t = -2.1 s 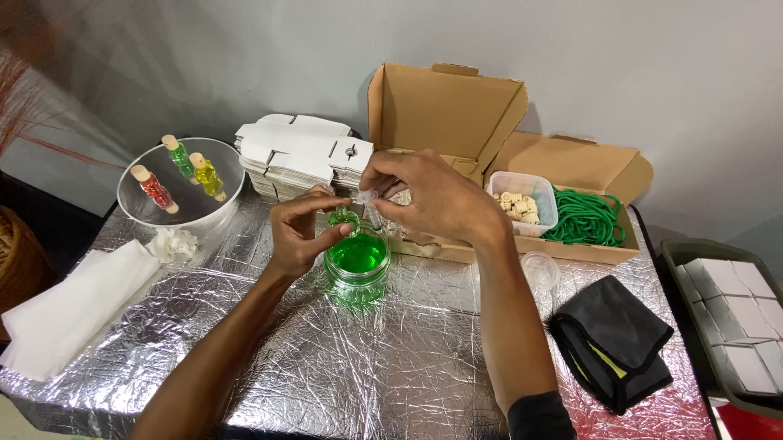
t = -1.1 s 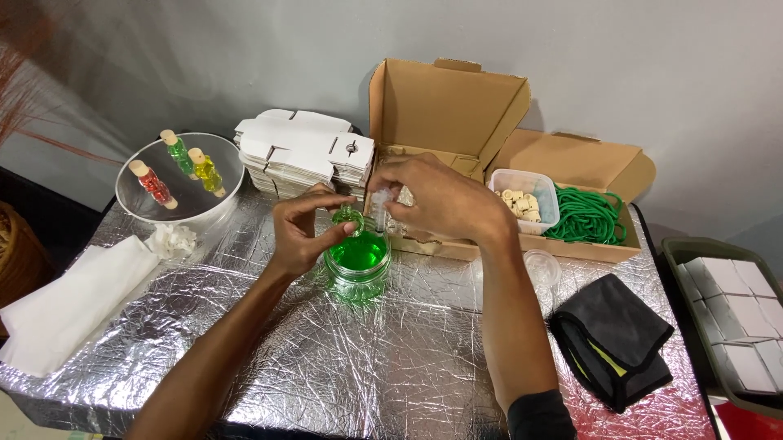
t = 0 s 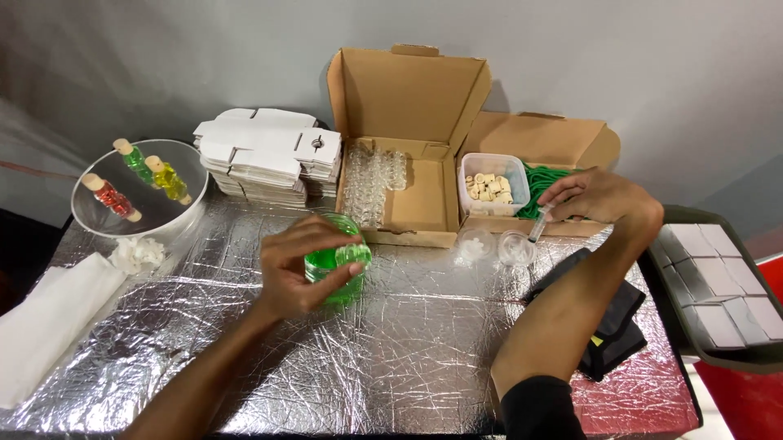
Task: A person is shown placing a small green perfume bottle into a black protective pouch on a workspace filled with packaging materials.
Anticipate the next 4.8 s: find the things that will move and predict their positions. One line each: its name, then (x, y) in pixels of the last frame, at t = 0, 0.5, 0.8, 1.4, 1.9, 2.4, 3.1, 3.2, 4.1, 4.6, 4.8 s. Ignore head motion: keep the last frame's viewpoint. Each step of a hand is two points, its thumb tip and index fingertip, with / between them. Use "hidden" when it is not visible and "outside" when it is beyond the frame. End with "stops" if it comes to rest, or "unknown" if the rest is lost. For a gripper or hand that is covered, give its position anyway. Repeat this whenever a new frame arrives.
small green perfume bottle: (352, 257) (410, 298) (409, 286) (409, 291) (409, 290) (407, 290) (409, 281) stops
clear plastic syringe: (540, 222) (540, 207) (515, 221) (506, 240) stops
tiny clear bottle stopper: hidden hidden hidden hidden hidden hidden hidden hidden hidden (439, 258) (418, 273)
left hand: (357, 264)/(354, 243) (416, 311)/(418, 287) (411, 297)/(415, 279) (412, 300)/(415, 285) (412, 300)/(416, 283) (411, 300)/(416, 283) (413, 289)/(417, 275) stops
right hand: (548, 221)/(540, 208) (547, 200)/(542, 194) (523, 224)/(510, 214) (528, 226)/(505, 222) (532, 221)/(515, 217) (516, 222)/(499, 233) (473, 243)/(471, 241) (470, 244)/(469, 243) (466, 240)/(467, 244) (442, 255)/(438, 255) (421, 278)/(416, 279)

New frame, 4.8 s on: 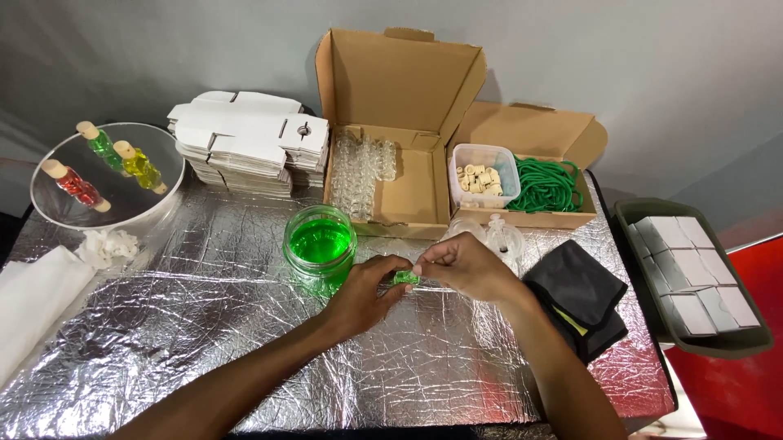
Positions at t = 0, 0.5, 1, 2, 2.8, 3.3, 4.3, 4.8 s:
left hand: (408, 287)/(413, 270) (408, 288)/(412, 272) (408, 288)/(413, 273) (409, 295)/(408, 261) (408, 291)/(396, 238) (407, 286)/(400, 240) (407, 287)/(406, 239) (402, 284)/(393, 234)
right hand: (418, 274)/(413, 274) (412, 270)/(409, 271) (415, 276)/(418, 276) (423, 256)/(396, 263) (408, 266)/(402, 285) (408, 260)/(400, 283) (413, 262)/(382, 277) (414, 241)/(402, 286)

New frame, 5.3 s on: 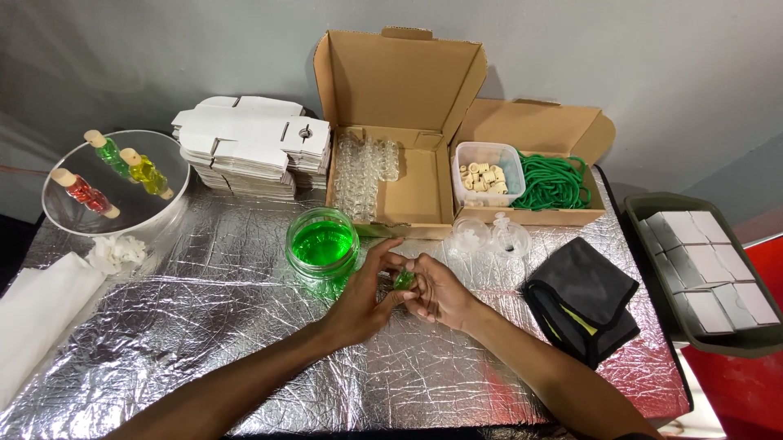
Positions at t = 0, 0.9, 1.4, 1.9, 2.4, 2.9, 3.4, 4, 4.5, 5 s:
black and yellow pouch-like cloth: (581, 299) (581, 299) (578, 299) (579, 301) (580, 312) (551, 334) (400, 317) (402, 312) (409, 305) (401, 309)
left hand: (408, 294)/(401, 241) (406, 290)/(396, 244) (402, 283)/(400, 243) (402, 285)/(402, 244) (405, 285)/(402, 243) (404, 293)/(405, 250) (398, 299)/(394, 238) (402, 308)/(391, 235) (410, 311)/(395, 231) (407, 310)/(384, 232)
right hand: (412, 266)/(391, 268) (593, 234)/(575, 223) (573, 248)/(587, 257) (582, 243)/(591, 256) (582, 299)/(582, 264) (560, 317)/(551, 295) (411, 280)/(401, 256) (412, 290)/(401, 269) (428, 277)/(416, 262) (410, 285)/(412, 270)

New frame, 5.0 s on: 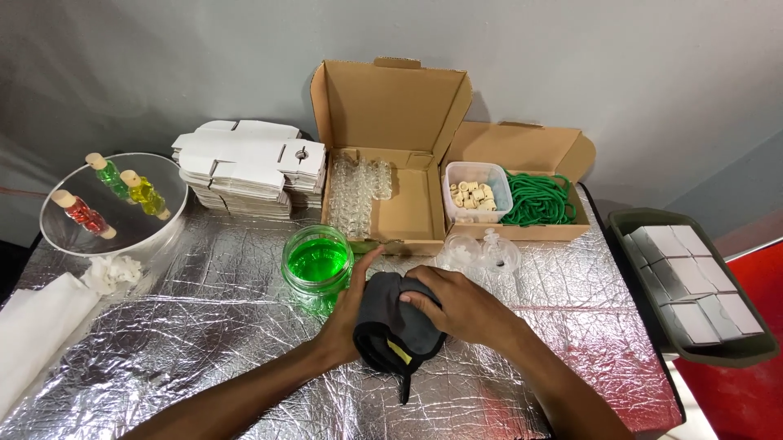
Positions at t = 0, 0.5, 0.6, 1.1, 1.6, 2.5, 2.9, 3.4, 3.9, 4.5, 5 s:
black and yellow pouch-like cloth: (398, 323) (396, 328) (398, 326) (401, 321) (404, 322) (400, 320) (412, 316) (415, 327) (409, 319) (414, 320) (426, 321)
left hand: (403, 324)/(380, 247) (407, 328)/(383, 255) (402, 322)/(381, 257) (382, 305)/(394, 316) (401, 313)/(409, 308) (407, 326)/(393, 325) (378, 322)/(415, 317) (410, 326)/(404, 334) (413, 344)/(416, 321) (401, 327)/(403, 306) (389, 292)/(413, 283)
right hand: (406, 299)/(408, 285) (404, 314)/(418, 310) (407, 309)/(421, 310) (417, 295)/(428, 295) (417, 296)/(432, 301) (422, 284)/(427, 301) (428, 290)/(417, 286) (420, 294)/(438, 308) (423, 291)/(425, 300) (420, 290)/(419, 293) (427, 289)/(414, 288)

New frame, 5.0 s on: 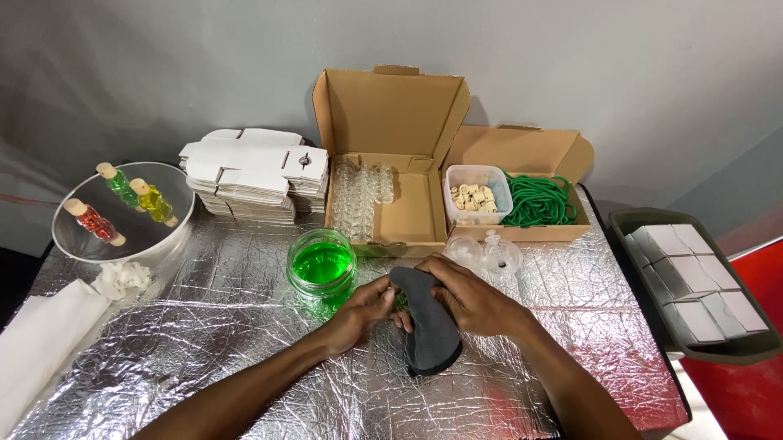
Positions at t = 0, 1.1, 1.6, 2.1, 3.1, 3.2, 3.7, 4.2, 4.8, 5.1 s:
small green perfume bottle: (400, 299) hidden hidden hidden (404, 294) (404, 294) hidden hidden (414, 324) (409, 315)
black and yellow pouch-like cloth: (428, 320) (421, 327) (422, 313) (420, 326) (433, 341) (438, 342) (432, 329) (424, 319) (421, 332) (415, 333)
left hand: (391, 293)/(415, 284) (411, 334)/(408, 294) (414, 321)/(419, 266) (409, 320)/(415, 281) (404, 324)/(411, 284) (407, 325)/(411, 283) (414, 333)/(418, 292) (414, 324)/(408, 283) (421, 338)/(412, 300) (418, 329)/(412, 288)
right hand: (429, 289)/(415, 288) (421, 311)/(409, 295) (426, 288)/(414, 270) (422, 300)/(402, 292) (407, 313)/(427, 309) (408, 309)/(441, 311) (409, 293)/(428, 296) (414, 284)/(416, 283) (438, 313)/(410, 302) (420, 315)/(400, 304)

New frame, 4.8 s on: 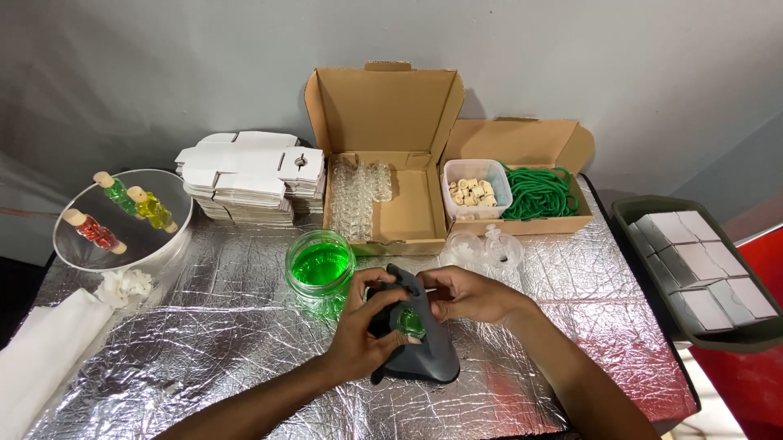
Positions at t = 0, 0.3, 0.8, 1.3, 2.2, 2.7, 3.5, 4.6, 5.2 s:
small green perfume bottle: (411, 323) (406, 314) (432, 293) (456, 325) (435, 359) (431, 362) hidden (426, 285) hidden
black and yellow pouch-like cloth: (418, 330) (413, 331) (435, 314) (419, 298) (451, 275) (428, 287) (412, 315) (422, 312) (422, 339)
left hand: (419, 337)/(408, 298) (416, 327)/(409, 286) (406, 316)/(398, 257) (400, 296)/(403, 272) (440, 395)/(449, 339) (444, 386)/(429, 347) (415, 331)/(406, 286) (416, 323)/(412, 279) (414, 339)/(398, 267)
right hand: (434, 311)/(407, 300) (416, 313)/(398, 303) (435, 288)/(415, 278) (419, 261)/(408, 267) (478, 245)/(479, 238) (467, 244)/(459, 250) (402, 306)/(387, 300) (425, 261)/(412, 309) (418, 341)/(421, 334)

